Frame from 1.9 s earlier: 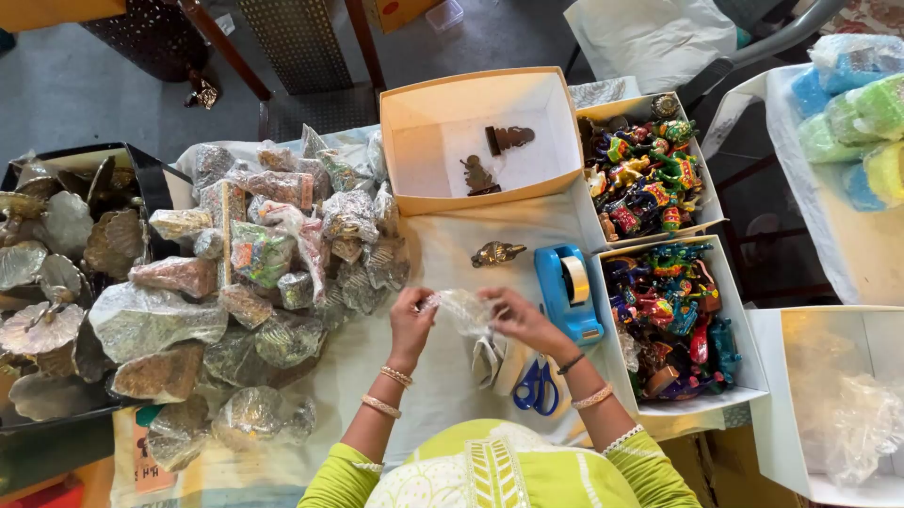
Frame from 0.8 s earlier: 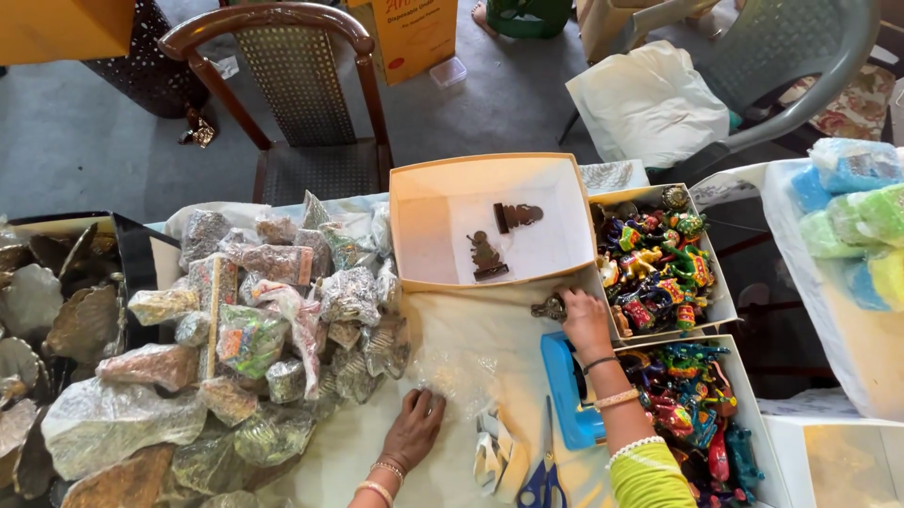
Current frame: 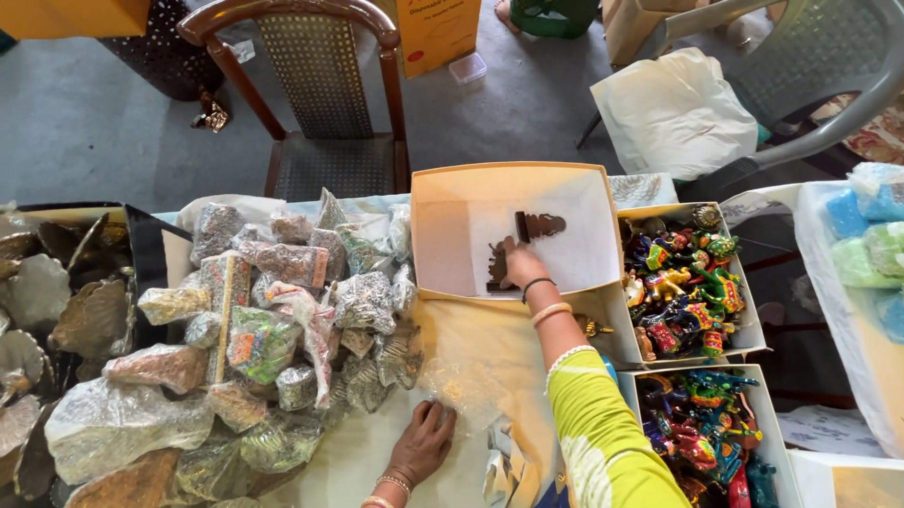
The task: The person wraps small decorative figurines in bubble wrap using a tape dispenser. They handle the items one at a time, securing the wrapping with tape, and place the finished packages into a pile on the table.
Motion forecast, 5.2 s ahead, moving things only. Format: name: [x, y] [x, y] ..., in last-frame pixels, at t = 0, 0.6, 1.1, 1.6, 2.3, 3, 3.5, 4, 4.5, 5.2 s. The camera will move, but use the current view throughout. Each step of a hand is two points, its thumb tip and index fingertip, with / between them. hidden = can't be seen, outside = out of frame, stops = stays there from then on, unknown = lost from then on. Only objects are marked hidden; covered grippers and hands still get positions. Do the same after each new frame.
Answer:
clear bubble wrap sheet: [460, 388] [461, 380] [443, 386] [444, 386] [452, 389] [460, 426] [468, 442] [464, 445] [463, 439] [466, 448]
ornate bronze deity figurine: [500, 267] [523, 248] [457, 389] [456, 397] [455, 402] [513, 414] [492, 428] [475, 436] stops
white cloth strip: [506, 460] [506, 460] [506, 460] [506, 460] [506, 460] [506, 460] [506, 460] [496, 468] [466, 377] [489, 386]
left hand: [447, 438]/[453, 412] [436, 433]/[451, 412] [434, 420]/[440, 405] [436, 424]/[436, 408] [435, 424]/[436, 411] [447, 476]/[447, 466] [465, 465]/[457, 466] [471, 446]/[489, 420] [472, 454]/[482, 431] [471, 452]/[483, 427]
right hand: [504, 286]/[509, 240] [530, 263]/[532, 238] [462, 381]/[454, 370] [474, 382]/[472, 365] [467, 417]/[472, 376] [517, 406]/[522, 407] [491, 426]/[497, 408] [506, 472]/[500, 462] [477, 403]/[468, 369] [512, 420]/[497, 405]

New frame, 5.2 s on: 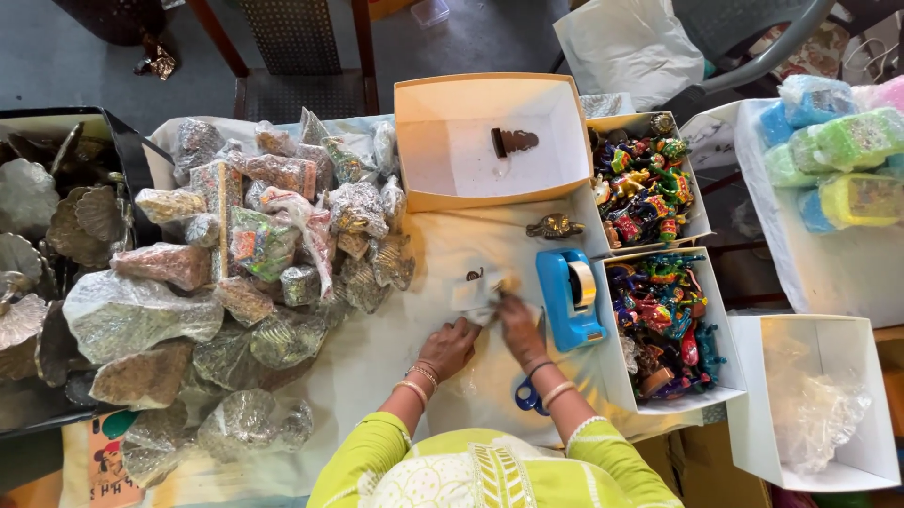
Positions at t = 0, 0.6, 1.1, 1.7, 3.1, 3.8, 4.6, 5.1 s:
clear bubble wrap sheet: [465, 344] [468, 343] [471, 345] [478, 345] [461, 350] [443, 345] [453, 322] [452, 306]
white cloth strip: [480, 294] [484, 289] [504, 294] [471, 274] [528, 302] [580, 318] stops
left hand: [469, 347]/[479, 324] [475, 334]/[473, 311] [477, 312]/[471, 305] [482, 304]/[478, 294] [465, 318]/[463, 309] [435, 330]/[431, 317] [430, 348]/[426, 328] [407, 318]/[410, 311]
right hand: [504, 316]/[490, 305] [485, 312]/[494, 298] [534, 293]/[535, 290] [496, 290]/[480, 278] [576, 296]/[572, 289] [449, 337]/[456, 321] [475, 306]/[477, 303] [485, 302]/[488, 294]

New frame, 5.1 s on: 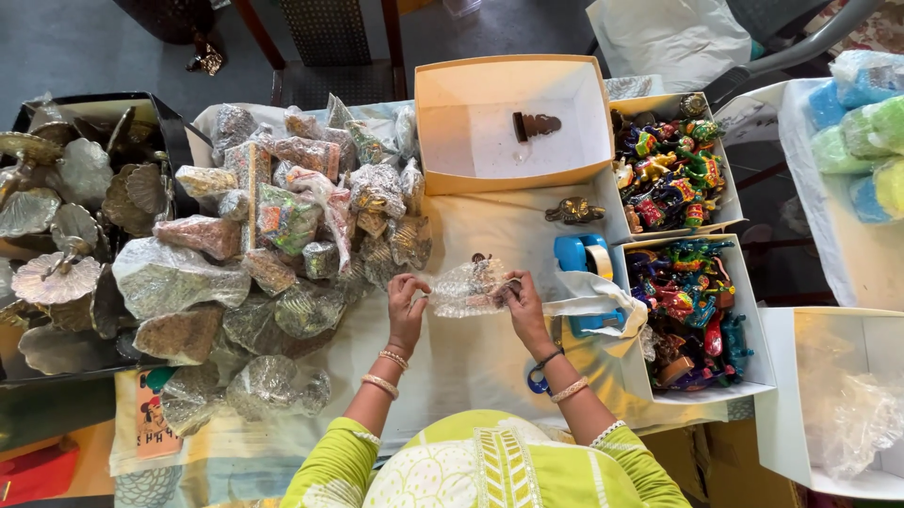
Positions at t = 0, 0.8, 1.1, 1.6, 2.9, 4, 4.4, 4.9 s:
clear bubble wrap sheet: [468, 289] [486, 279] [468, 296] [449, 297] [468, 292] [478, 281] stops
ornate bronze deity figurine: [482, 278] [482, 278] [491, 283] [485, 279] [521, 286] [494, 279] stops
left hand: [423, 300]/[425, 293] [469, 283]/[454, 289] [449, 288]/[448, 297] [425, 311]/[421, 300] [444, 313]/[441, 285] [457, 280]/[451, 251] [455, 278]/[446, 275] [460, 264]/[459, 236]
right hand: [501, 287]/[504, 279] [491, 298]/[498, 279] [485, 293]/[489, 281] [475, 296]/[495, 260] [513, 299]/[521, 280] [496, 306]/[508, 277] stops

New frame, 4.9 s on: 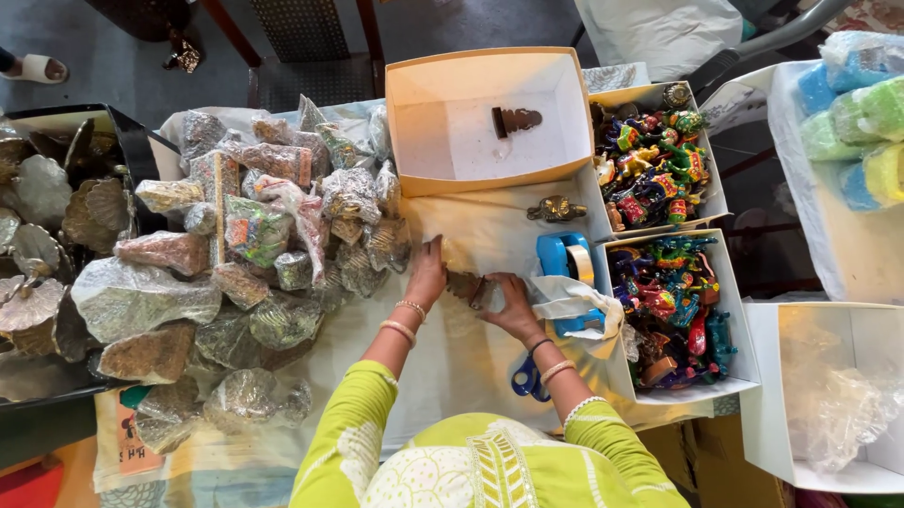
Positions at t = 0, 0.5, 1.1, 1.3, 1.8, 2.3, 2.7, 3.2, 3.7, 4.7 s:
left hand: [442, 264]/[440, 236] [455, 269]/[457, 259] [448, 276]/[452, 272] [442, 294]/[451, 283] [442, 313]/[451, 290] [436, 291]/[424, 272] [442, 290]/[444, 285] [452, 313]/[455, 289] [414, 318]/[424, 297] [442, 276]/[448, 273]
right hand: [480, 313]/[488, 275] [479, 308]/[488, 274] [477, 309]/[487, 272] [476, 309]/[487, 272] [466, 312]/[454, 281] [467, 308]/[452, 292] [465, 304]/[450, 290] [462, 301]/[448, 279] [462, 301]/[448, 279] [444, 299]/[449, 281]

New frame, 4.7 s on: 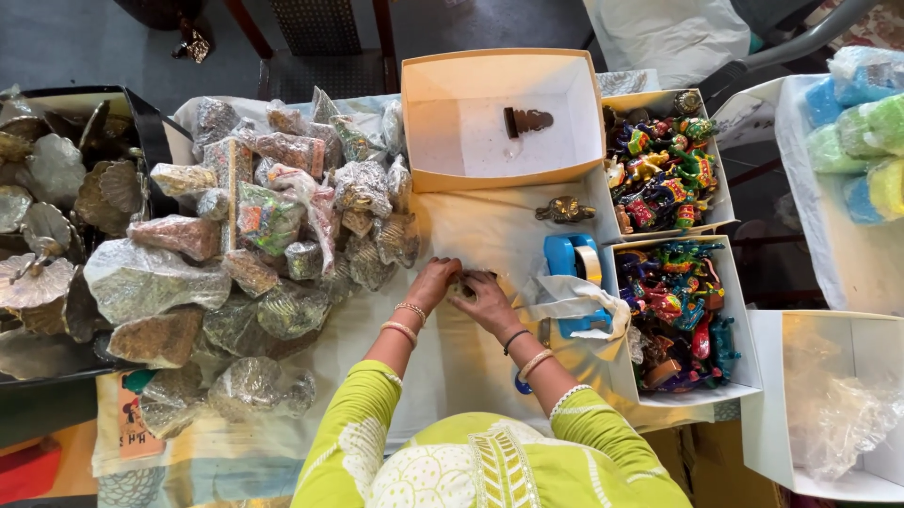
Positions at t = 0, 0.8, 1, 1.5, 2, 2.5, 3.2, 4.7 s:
clear bubble wrap sheet: [460, 284] [457, 272] [454, 274] [465, 276] [474, 281] stops
left hand: [450, 275]/[456, 272] [451, 258]/[452, 259] [445, 268]/[447, 263] [447, 291]/[459, 278] [453, 294]/[460, 287] [466, 290]/[462, 287] [464, 289]/[463, 275] [456, 287]/[475, 273]
right hand: [452, 297]/[457, 280] [459, 277]/[458, 263] [457, 280]/[458, 271] [464, 283]/[466, 264] [482, 293]/[488, 287] [480, 279]/[479, 260] [484, 275]/[477, 263] [506, 281]/[506, 272]

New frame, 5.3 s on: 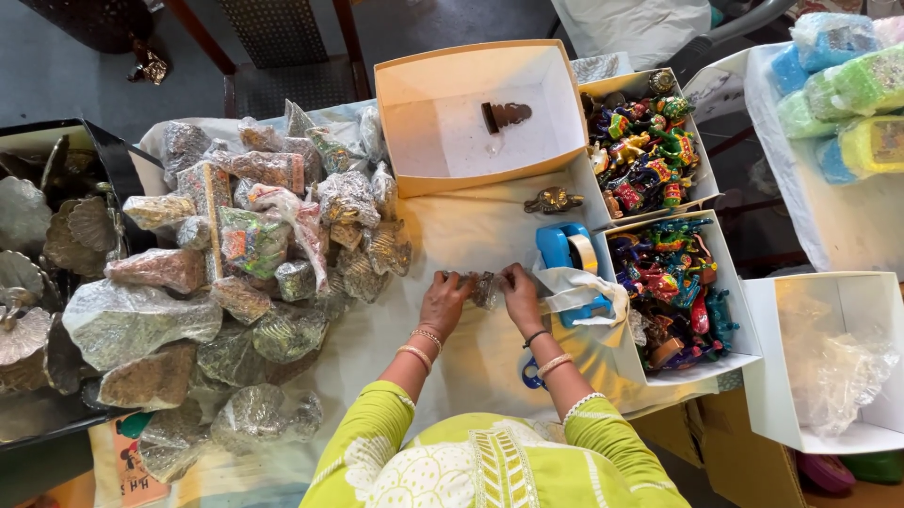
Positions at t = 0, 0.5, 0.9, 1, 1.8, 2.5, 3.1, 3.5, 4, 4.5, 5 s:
clear bubble wrap sheet: [484, 288] [481, 287] [479, 287] [478, 287] [474, 286] stops
left hand: [457, 291]/[475, 277] [458, 292]/[475, 277] [455, 294]/[475, 272] [454, 294]/[475, 273] [457, 290]/[473, 279] [459, 296]/[450, 273] [458, 292]/[460, 280] [464, 291]/[460, 277] [476, 315]/[465, 285] [476, 325]/[466, 286] [474, 320]/[460, 278]
right hand: [497, 277]/[501, 274] [493, 277]/[495, 264] [490, 273]/[492, 271] [489, 273]/[492, 271] [480, 299]/[486, 277] [477, 284]/[477, 274] [476, 284]/[472, 274] stops

